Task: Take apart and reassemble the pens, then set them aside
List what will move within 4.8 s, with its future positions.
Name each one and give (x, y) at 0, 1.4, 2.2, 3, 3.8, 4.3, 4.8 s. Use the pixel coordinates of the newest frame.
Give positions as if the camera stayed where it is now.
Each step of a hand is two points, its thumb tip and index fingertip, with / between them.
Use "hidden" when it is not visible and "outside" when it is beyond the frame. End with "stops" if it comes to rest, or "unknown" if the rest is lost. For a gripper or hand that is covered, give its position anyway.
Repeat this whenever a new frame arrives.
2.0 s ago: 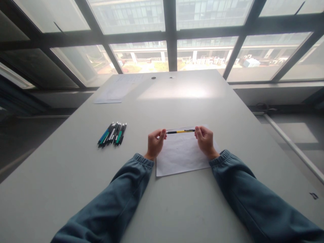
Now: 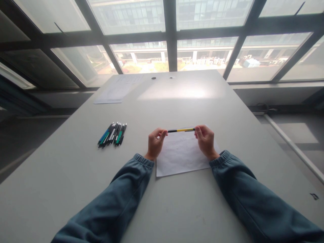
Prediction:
left hand: (167, 131)/(167, 135) (171, 133)/(173, 134) (173, 137)/(168, 144) (173, 135)/(174, 132) (170, 132)/(171, 132) (170, 132)/(170, 132) (170, 132)/(170, 136)

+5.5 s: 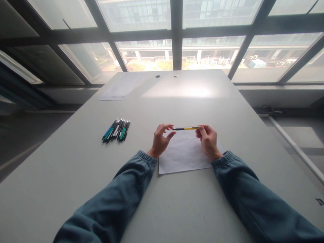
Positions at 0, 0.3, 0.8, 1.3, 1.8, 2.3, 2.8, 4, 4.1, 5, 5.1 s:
left hand: (176, 132)/(173, 127) (176, 132)/(175, 129) (175, 131)/(175, 131) (174, 130)/(173, 133) (173, 130)/(173, 136) (172, 129)/(173, 137) (176, 132)/(174, 127) (174, 131)/(173, 134) (174, 131)/(173, 135) (168, 129)/(175, 127) (174, 131)/(174, 125)

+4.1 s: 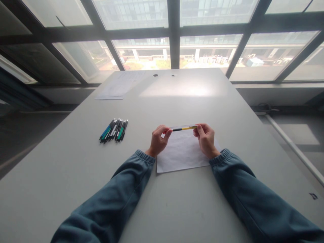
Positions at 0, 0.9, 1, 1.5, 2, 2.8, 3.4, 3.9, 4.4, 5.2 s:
yellow and black pen (barrel): (185, 128) (185, 127) (185, 127) (185, 127) (186, 127) (186, 127) (188, 127) (196, 122) (201, 114) (192, 127)
thin ink refill: hidden hidden hidden hidden hidden hidden (173, 128) (171, 123) (168, 120) (177, 131)
left hand: (172, 130)/(170, 134) (166, 128)/(172, 126) (172, 130)/(172, 124) (174, 131)/(173, 127) (173, 130)/(173, 129) (172, 129)/(174, 129) (172, 129)/(172, 129) (165, 125)/(166, 125) (163, 123)/(165, 125) (174, 132)/(174, 132)
right hand: (198, 124)/(196, 126) (199, 124)/(196, 126) (199, 124)/(197, 126) (198, 124)/(197, 126) (199, 124)/(197, 126) (199, 124)/(197, 126) (201, 123)/(198, 125) (209, 120)/(208, 123) (211, 117)/(210, 115) (202, 127)/(200, 126)

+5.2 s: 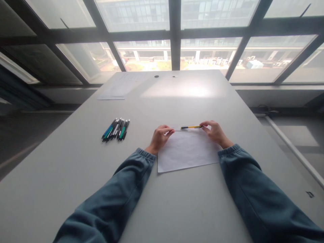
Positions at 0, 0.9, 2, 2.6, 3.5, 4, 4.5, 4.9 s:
thin ink refill: (177, 131) (183, 134) (186, 134) stops
left hand: (175, 131)/(175, 131) (177, 134)/(178, 133) (170, 129)/(171, 128) (173, 134)/(175, 127) (165, 125)/(168, 125) (165, 127)/(169, 126) (165, 127)/(168, 126) (167, 127)/(169, 128)
right hand: (202, 127)/(200, 126) (188, 135)/(187, 137) (193, 135)/(192, 137) (192, 133)/(192, 136) (203, 125)/(198, 132) stops

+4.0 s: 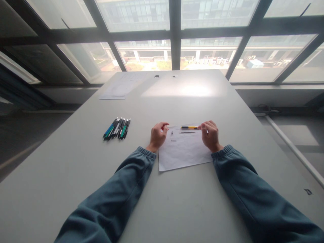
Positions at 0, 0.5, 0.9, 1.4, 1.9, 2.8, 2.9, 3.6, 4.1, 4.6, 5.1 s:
thin ink refill: (187, 132) (187, 132) (187, 132) (187, 132) (187, 132) (188, 131) (188, 130) (183, 133) (182, 135) stops
small metal pen spring: (174, 140) (174, 140) (174, 140) (174, 140) (173, 140) (172, 135) (171, 134) (173, 134) (174, 136) stops
left hand: (166, 126)/(169, 125) (165, 126)/(168, 126) (168, 126)/(169, 127) (172, 140)/(171, 139) (173, 141)/(174, 140) (172, 135)/(172, 135) (171, 134)/(171, 134) (172, 134)/(172, 134) (174, 136)/(174, 136) stops
right hand: (203, 124)/(198, 131) (202, 125)/(198, 132) (202, 125)/(198, 132) (198, 128)/(196, 128) (193, 132)/(192, 133) (194, 131)/(194, 133) (194, 130)/(193, 131) (191, 132)/(191, 135) (189, 134)/(188, 137) (187, 137)/(186, 138) (187, 137)/(184, 137)

